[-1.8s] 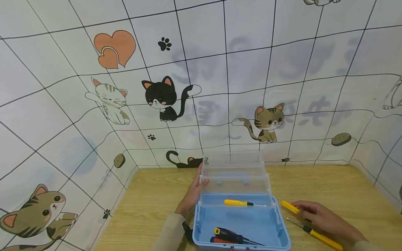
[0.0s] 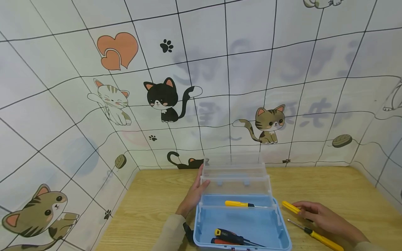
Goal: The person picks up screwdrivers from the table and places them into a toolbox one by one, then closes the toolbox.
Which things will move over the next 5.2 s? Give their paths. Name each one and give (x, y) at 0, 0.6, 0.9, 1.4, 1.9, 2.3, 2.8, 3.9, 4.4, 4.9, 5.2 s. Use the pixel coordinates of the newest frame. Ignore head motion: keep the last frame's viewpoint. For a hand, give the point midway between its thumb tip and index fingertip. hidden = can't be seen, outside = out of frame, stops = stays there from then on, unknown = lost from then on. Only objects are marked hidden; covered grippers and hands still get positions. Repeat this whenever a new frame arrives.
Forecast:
yellow-handled screwdriver: (295, 210) (296, 208) (296, 207) (296, 204) (294, 201) (294, 199) (292, 197) (283, 196) (276, 196) (269, 196) (265, 197)
right hand: (298, 210) (298, 208) (299, 207) (299, 204) (298, 201) (298, 198) (296, 196) (286, 194) (278, 195) (271, 196) (267, 196)

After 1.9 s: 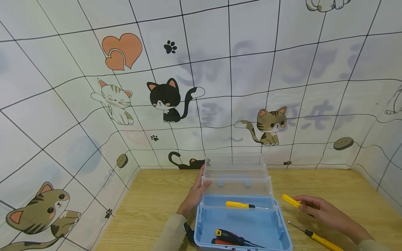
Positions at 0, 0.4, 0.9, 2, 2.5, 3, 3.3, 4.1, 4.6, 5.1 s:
yellow-handled screwdriver: (295, 203) (295, 201) (293, 199) (284, 197) (277, 197) (270, 197) (266, 198) (261, 198) (256, 197) (251, 198)
right hand: (299, 202) (299, 200) (297, 198) (287, 196) (279, 197) (272, 197) (268, 197) (263, 198) (257, 197) (252, 199)

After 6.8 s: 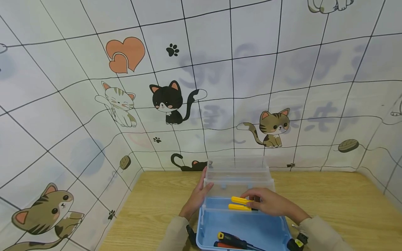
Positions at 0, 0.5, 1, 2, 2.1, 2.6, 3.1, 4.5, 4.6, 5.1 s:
right hand: (245, 202) (244, 203) (244, 203) (244, 203) (244, 203) (246, 200) (251, 197) (282, 195) (285, 196) (295, 206)

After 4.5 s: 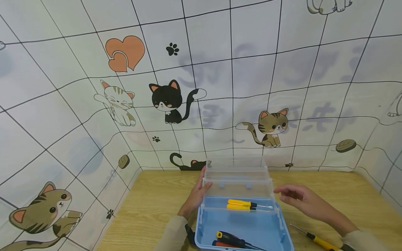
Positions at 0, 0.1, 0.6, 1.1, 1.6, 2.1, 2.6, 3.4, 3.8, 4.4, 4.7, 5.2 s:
right hand: (281, 194) (283, 195) (293, 205) (299, 214) (304, 220) (308, 228) (308, 231) (307, 234) (308, 234) (309, 231) (309, 228) (308, 226)

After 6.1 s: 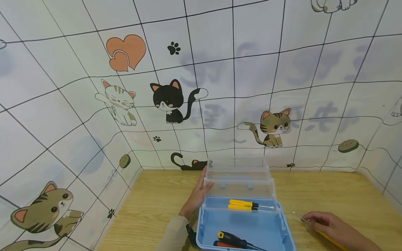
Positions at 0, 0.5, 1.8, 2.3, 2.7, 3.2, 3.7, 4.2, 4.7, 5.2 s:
yellow-handled screwdriver: (320, 232) (320, 229) (316, 219) (310, 216) (293, 203) (277, 197) (266, 195) (258, 195) (252, 196) (249, 197)
right hand: (309, 223) (309, 220) (303, 208) (297, 204) (288, 200) (277, 196) (267, 195) (259, 196) (253, 197) (247, 198)

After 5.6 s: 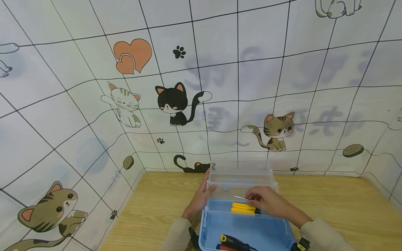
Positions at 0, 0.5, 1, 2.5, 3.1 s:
right hand: (248, 202) (246, 203) (246, 202) (249, 202) (258, 198)

